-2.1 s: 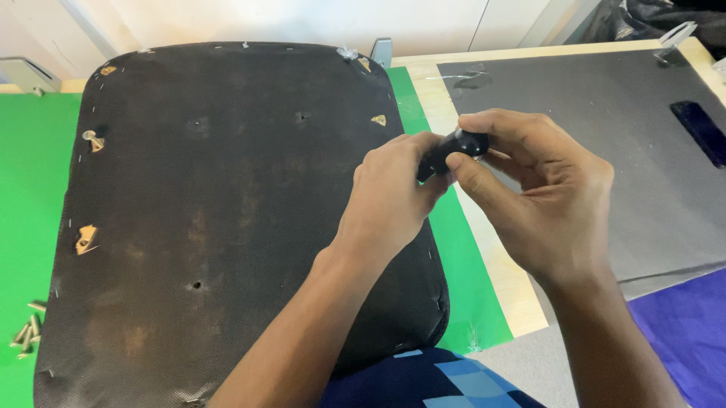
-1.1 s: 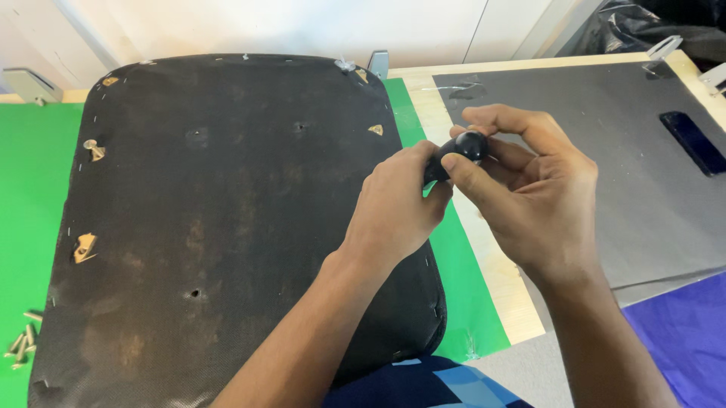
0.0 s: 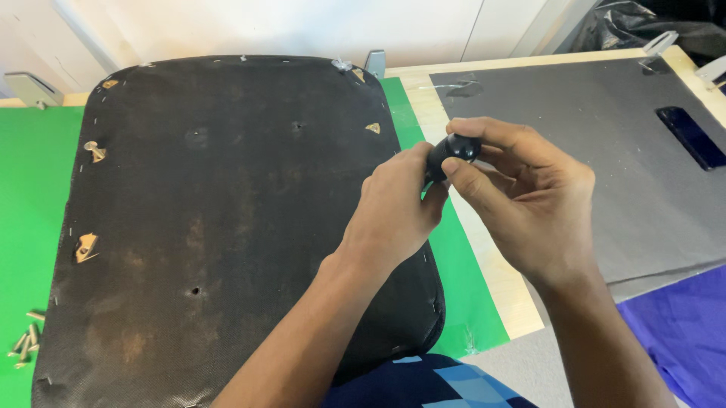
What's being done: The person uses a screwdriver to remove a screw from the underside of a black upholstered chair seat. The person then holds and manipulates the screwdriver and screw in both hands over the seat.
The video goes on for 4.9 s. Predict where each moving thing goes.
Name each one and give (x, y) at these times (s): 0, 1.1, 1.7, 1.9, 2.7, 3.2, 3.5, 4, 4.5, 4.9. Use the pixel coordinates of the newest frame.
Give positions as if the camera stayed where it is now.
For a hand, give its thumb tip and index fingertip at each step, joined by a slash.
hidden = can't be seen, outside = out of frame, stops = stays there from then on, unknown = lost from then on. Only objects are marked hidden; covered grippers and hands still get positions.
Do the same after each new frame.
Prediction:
left hand: (443, 183)/(438, 166) (448, 183)/(437, 168) (456, 179)/(449, 156) (454, 183)/(450, 156) (456, 174)/(444, 157) (438, 177)/(438, 151) (444, 176)/(429, 143) (450, 179)/(439, 145) (451, 179)/(444, 136) (458, 180)/(447, 137)
right hand: (453, 171)/(459, 129) (448, 161)/(454, 131) (462, 160)/(459, 119) (466, 160)/(458, 120) (455, 152)/(470, 110) (445, 155)/(453, 114) (447, 160)/(461, 116) (444, 154)/(456, 119) (448, 162)/(454, 134) (460, 153)/(462, 121)

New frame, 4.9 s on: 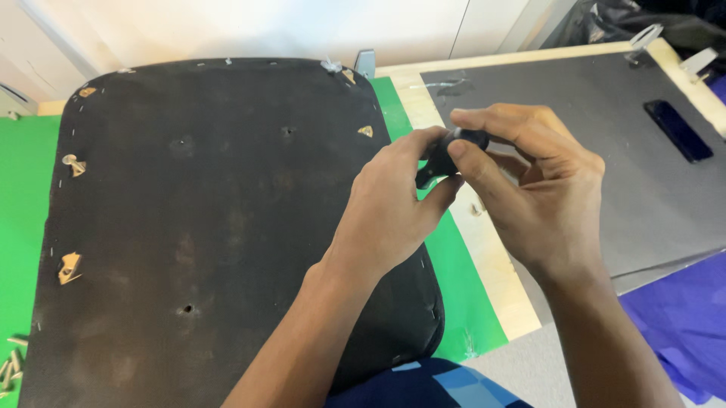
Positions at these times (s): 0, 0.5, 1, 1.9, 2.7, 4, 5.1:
black-handled screwdriver: (446, 156) (448, 149) (448, 159) (450, 154) (435, 152) (447, 148) (433, 150)
left hand: (459, 180)/(445, 136) (464, 171)/(445, 136) (443, 182)/(443, 149) (436, 187)/(434, 158) (436, 185)/(411, 159) (445, 175)/(440, 131) (445, 177)/(412, 142)
right hand: (461, 153)/(462, 120) (462, 145)/(481, 114) (469, 160)/(466, 125) (467, 148)/(459, 102) (442, 147)/(448, 112) (453, 146)/(467, 111) (435, 142)/(436, 107)

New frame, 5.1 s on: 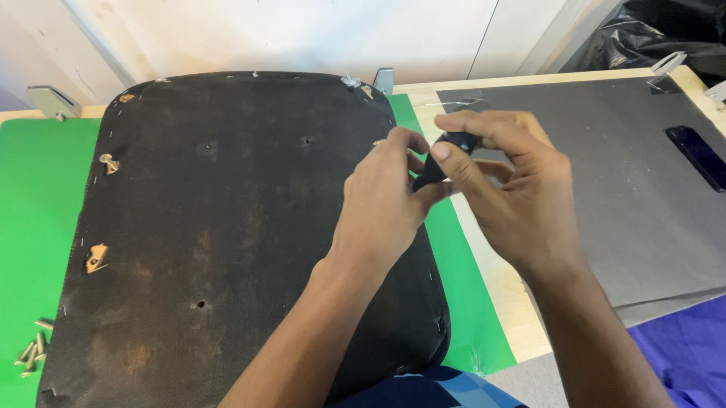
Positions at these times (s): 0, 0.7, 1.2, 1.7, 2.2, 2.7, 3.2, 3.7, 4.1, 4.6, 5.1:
left hand: (450, 188)/(421, 153) (445, 191)/(424, 160) (435, 188)/(425, 151) (441, 190)/(430, 167) (442, 190)/(423, 154) (429, 188)/(440, 144) (439, 192)/(430, 162) (446, 194)/(442, 153) (450, 187)/(436, 154) (444, 187)/(438, 152) (448, 189)/(433, 166)
right hand: (440, 153)/(444, 121) (451, 152)/(457, 119) (457, 157)/(462, 128) (459, 167)/(458, 124) (459, 156)/(469, 114) (457, 159)/(461, 126) (447, 161)/(452, 128) (450, 162)/(459, 124) (455, 153)/(460, 126) (461, 156)/(472, 122) (456, 159)/(470, 127)

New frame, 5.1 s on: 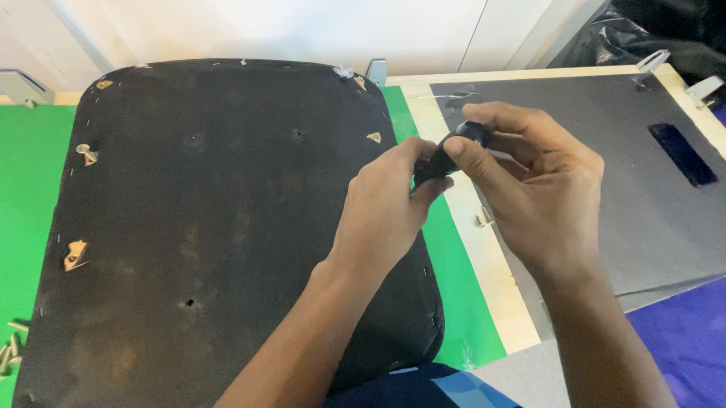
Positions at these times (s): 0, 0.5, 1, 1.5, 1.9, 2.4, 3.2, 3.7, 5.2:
black-handled screwdriver: (446, 154) (441, 150) (442, 154) (440, 156) (448, 147) (457, 153) (451, 149) (456, 142) (448, 140)
left hand: (447, 181)/(431, 159) (443, 178)/(434, 148) (449, 181)/(437, 142) (445, 184)/(431, 151) (450, 169)/(446, 108) (463, 161)/(457, 125) (464, 161)/(450, 126) (466, 159)/(450, 111) (462, 161)/(440, 108)
right hand: (457, 151)/(471, 118) (454, 148)/(475, 103) (462, 156)/(472, 116) (445, 150)/(461, 115) (472, 142)/(489, 107) (469, 151)/(484, 112) (470, 142)/(482, 110) (476, 133)/(491, 98) (461, 129)/(476, 97)

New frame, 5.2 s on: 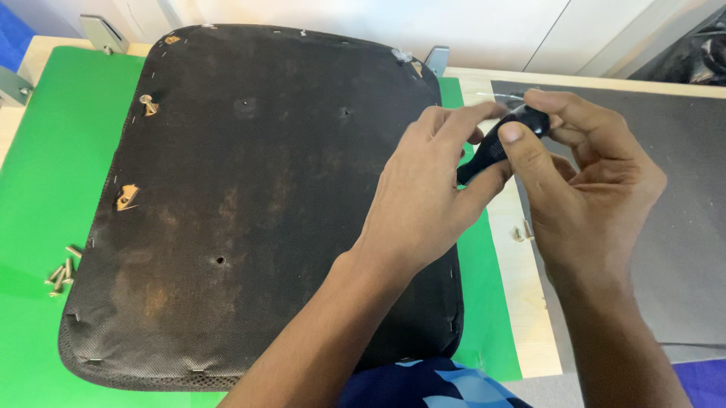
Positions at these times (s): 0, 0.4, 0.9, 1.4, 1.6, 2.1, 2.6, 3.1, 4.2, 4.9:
black-handled screwdriver: (496, 143) (504, 144) (499, 147) (503, 151) (509, 147) (512, 144) (506, 136) (496, 139) (494, 150) (494, 147)
left hand: (508, 168)/(494, 106) (517, 162)/(513, 104) (519, 165)/(509, 112) (516, 176)/(508, 122) (520, 162)/(524, 109) (522, 167)/(523, 109) (513, 154)/(516, 101) (504, 160)/(503, 101) (507, 172)/(498, 116) (504, 173)/(499, 113)
right hand: (513, 133)/(537, 99) (531, 135)/(546, 103) (529, 138)/(543, 109) (528, 149)/(555, 115) (538, 147)/(559, 113) (538, 146)/(564, 113) (536, 135)/(545, 108) (522, 131)/(536, 103) (512, 149)/(521, 119) (517, 141)/(527, 110)

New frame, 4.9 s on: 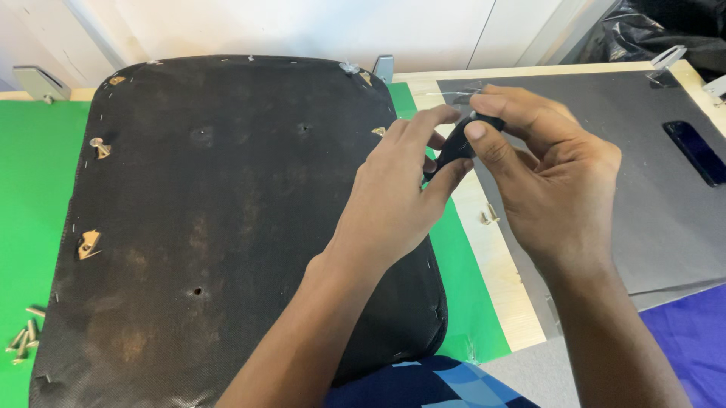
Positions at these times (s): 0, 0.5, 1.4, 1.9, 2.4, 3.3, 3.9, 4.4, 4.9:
black-handled screwdriver: (457, 143) (450, 132) (450, 145) (441, 137) (449, 133) (454, 140) (450, 133) (456, 138) (443, 142)
left hand: (470, 165)/(457, 111) (468, 151)/(439, 119) (469, 160)/(445, 122) (447, 163)/(437, 126) (466, 149)/(428, 146) (473, 156)/(456, 120) (472, 154)/(458, 109) (474, 157)/(453, 115) (468, 161)/(439, 125)
right hand: (477, 134)/(481, 105) (476, 122)/(477, 89) (457, 131)/(466, 96) (460, 132)/(467, 97) (471, 130)/(471, 97) (463, 127)/(472, 95) (469, 127)/(478, 89) (478, 130)/(488, 100) (457, 126)/(487, 88)

